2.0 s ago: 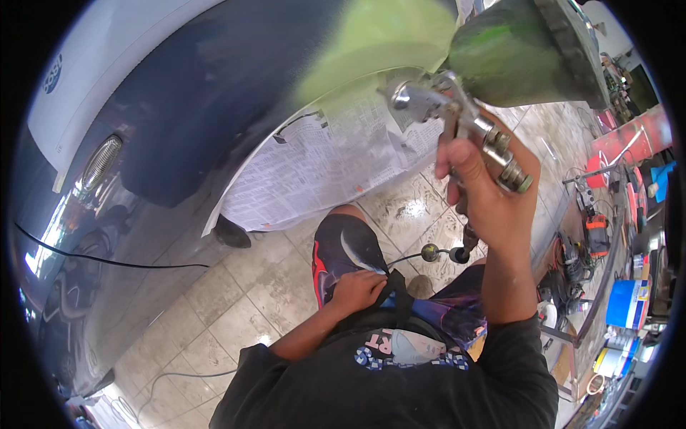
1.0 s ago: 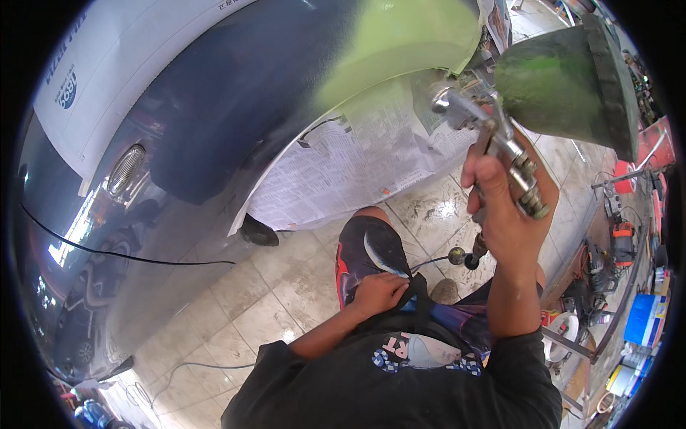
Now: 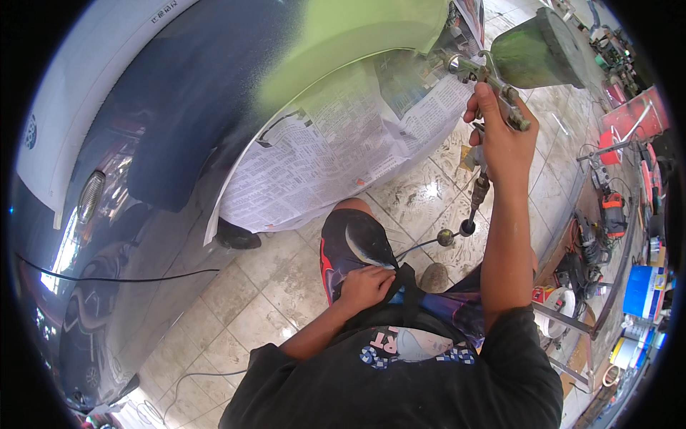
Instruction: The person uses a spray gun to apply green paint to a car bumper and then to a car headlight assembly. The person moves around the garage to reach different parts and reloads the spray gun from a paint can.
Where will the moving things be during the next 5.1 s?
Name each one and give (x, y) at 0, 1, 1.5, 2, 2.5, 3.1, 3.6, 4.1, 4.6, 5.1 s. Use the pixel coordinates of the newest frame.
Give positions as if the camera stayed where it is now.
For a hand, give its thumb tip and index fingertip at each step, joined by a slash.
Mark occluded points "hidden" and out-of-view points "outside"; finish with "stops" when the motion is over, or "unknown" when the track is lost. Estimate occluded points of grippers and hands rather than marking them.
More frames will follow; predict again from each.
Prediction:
metal spray gun with green paint cup: (499, 82) (414, 121) (484, 89) (502, 102) (481, 182) (478, 176) (579, 190) (654, 314) hidden hidden
long air hose with inline filter: (424, 243) (408, 252) (425, 247) (431, 246) (446, 264) (430, 209) (445, 245) outside hidden (653, 144)
left hand: (393, 278)/(392, 273) (395, 279)/(395, 274) (392, 278)/(390, 274) (389, 277)/(387, 272) (430, 242)/(436, 236) (443, 247)/(448, 238) (512, 245)/(505, 238) (632, 300)/(620, 292) (668, 210)/(661, 203) (616, 165)/(604, 145)
right hand: (478, 82)/(474, 92) (374, 185)/(390, 127) (459, 97)/(459, 91) (478, 112)/(484, 103) (462, 194)/(465, 182) (462, 191)/(461, 174) (569, 225)/(558, 190) unknown

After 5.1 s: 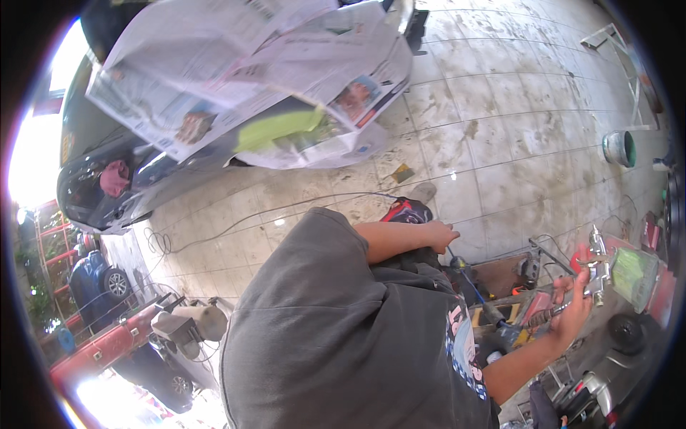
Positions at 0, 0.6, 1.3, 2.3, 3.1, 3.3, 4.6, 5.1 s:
metal spray gun with green paint cup: (609, 271) (670, 214) hidden hidden hidden hidden hidden hidden
long air hose with inline filter: (461, 273) (583, 241) (633, 127) (621, 54) hidden hidden hidden hidden
left hand: (441, 253)/(455, 236) (522, 202)/(527, 202) (607, 115)/(602, 111) (589, 44)/(581, 47) unknown
right hand: (585, 270)/(584, 251) (663, 214)/(662, 207) unknown

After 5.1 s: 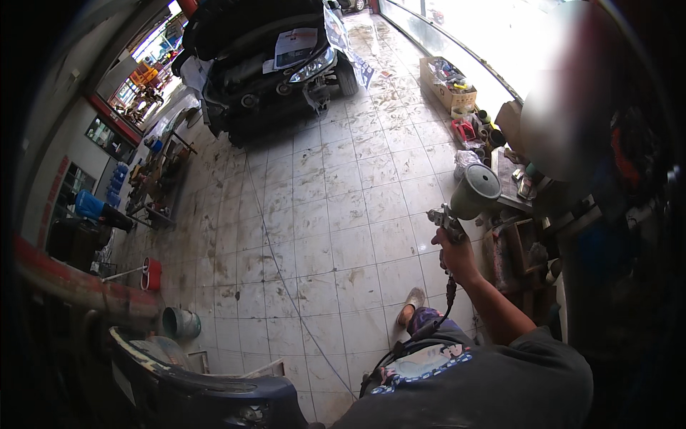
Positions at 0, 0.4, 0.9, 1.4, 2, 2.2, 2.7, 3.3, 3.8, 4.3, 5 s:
metal spray gun with green paint cup: (459, 212) (418, 262) (449, 216) (436, 168) (436, 96) (445, 90) (420, 45) (392, 24) (374, 29) (365, 37) (361, 47)
long air hose with inline filter: (391, 354) (369, 359) (422, 285) (442, 194) (406, 99) (406, 102) (376, 95) (393, 45) (375, 38) (384, 43) (382, 56)
left hand: (368, 388)/(363, 393) (364, 384)/(357, 389) (436, 219)/(433, 217) (429, 172)/(424, 178) (403, 114)/(404, 122) (397, 120)/(392, 126) (362, 133)/(362, 135) (387, 52)/(389, 55) (386, 37)/(387, 39) (387, 51)/(387, 54) (381, 66)/(377, 68)
right hand: (439, 230)/(436, 242) (409, 292)/(408, 270) (451, 240)/(449, 222) (442, 182)/(438, 170) (430, 105)/(432, 101) (436, 95)/(440, 93) (415, 46)/(415, 52) (388, 26)/(388, 30) (373, 29)/(373, 34) (364, 38)/(366, 41) (363, 47)/(360, 50)

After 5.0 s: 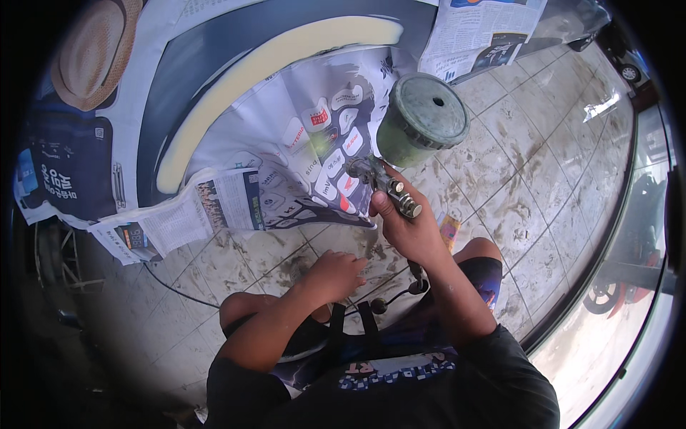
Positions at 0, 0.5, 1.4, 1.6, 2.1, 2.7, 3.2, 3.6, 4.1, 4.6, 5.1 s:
metal spray gun with green paint cup: (399, 163) (460, 125) (403, 124) (344, 157) (229, 219) (242, 186) (392, 110) (473, 92) (502, 93) (422, 110) (243, 203)
long air hose with inline filter: (379, 305) (392, 302) (381, 312) (378, 313) (365, 312) (362, 306) (385, 311) (396, 306) (399, 304) (389, 312) (374, 317)
left hand: (364, 285)/(362, 263) (363, 298)/(361, 279) (372, 304)/(366, 286) (377, 310)/(370, 294) (382, 320)/(375, 308) (380, 317)/(372, 308) (382, 312)/(371, 302) (382, 311)/(370, 300) (380, 312)/(367, 300) (380, 314)/(368, 305) (375, 317)/(374, 312)
right hand: (372, 192)/(376, 164) (436, 171)/(429, 125) (355, 193)/(367, 127) (304, 233)/(311, 157) (238, 282)/(218, 226) (232, 253)/(237, 192) (354, 179)/(353, 126) (449, 119)/(440, 147) (483, 105)/(468, 129) (376, 182)/(383, 119) (242, 274)/(226, 206)

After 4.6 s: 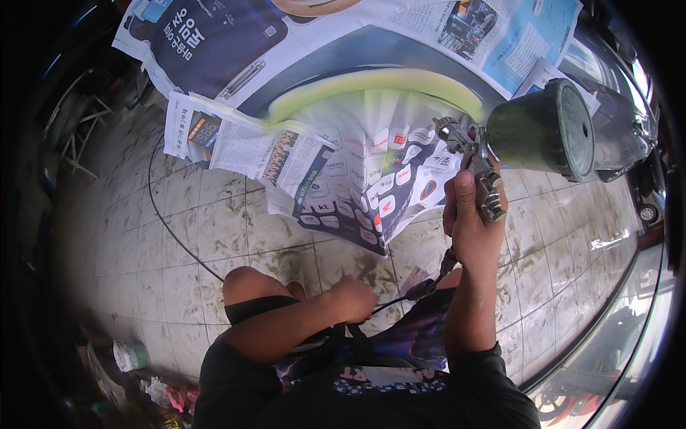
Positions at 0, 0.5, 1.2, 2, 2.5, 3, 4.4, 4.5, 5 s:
metal spray gun with green paint cup: (491, 148) (390, 138) (327, 130) (481, 134) (521, 147) (535, 155) (400, 114) (380, 115) (311, 127)
long air hose with inline filter: (394, 301) (384, 298) (371, 283) (397, 296) (404, 296) (407, 294) (381, 287) (376, 287) (363, 280)
left hand: (367, 320)/(358, 309) (361, 320)/(361, 317) (367, 322)/(362, 313) (373, 316)/(365, 305) (372, 318)/(365, 305) (371, 316)/(364, 304) (364, 319)/(365, 310) (368, 319)/(364, 311) (365, 320)/(373, 313)
right hand: (458, 171)/(465, 148) (348, 183)/(365, 137) (296, 176)/(311, 141) (463, 143)/(449, 165) (506, 151)/(490, 159) (517, 154)/(505, 164) (359, 151)/(375, 124) (343, 155)/(359, 126) (282, 173)/(298, 139)

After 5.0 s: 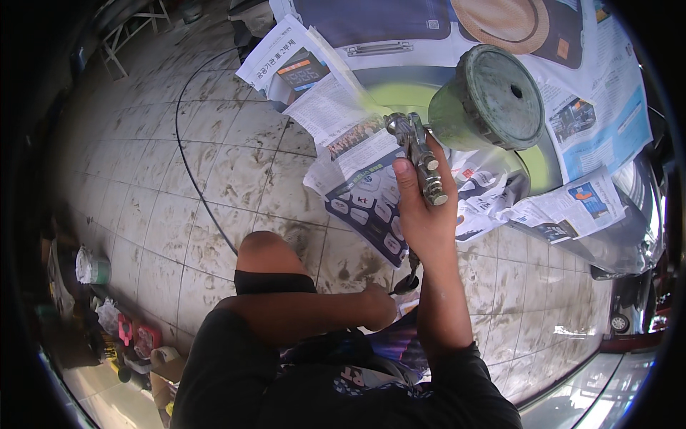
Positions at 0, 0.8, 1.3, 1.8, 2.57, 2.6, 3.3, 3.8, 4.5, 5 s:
metal spray gun with green paint cup: (439, 134) (518, 153) (560, 194) (580, 221) (580, 229) (581, 228) (573, 197) (540, 166) (460, 129) (414, 148)
long air hose with inline filter: (400, 289) (410, 298) (424, 306) (433, 314) (433, 313) (433, 312) (430, 306) (422, 298) (410, 291) (406, 292)
right hand: (395, 162)/(415, 136) (489, 164)/(484, 170) (540, 197)/(531, 206) (572, 220)/(556, 222) (573, 227)/(558, 231) (574, 226)/(558, 230) (558, 202)/(540, 209) (518, 177)/(508, 185) (422, 157)/(434, 136) (386, 180)/(396, 157)

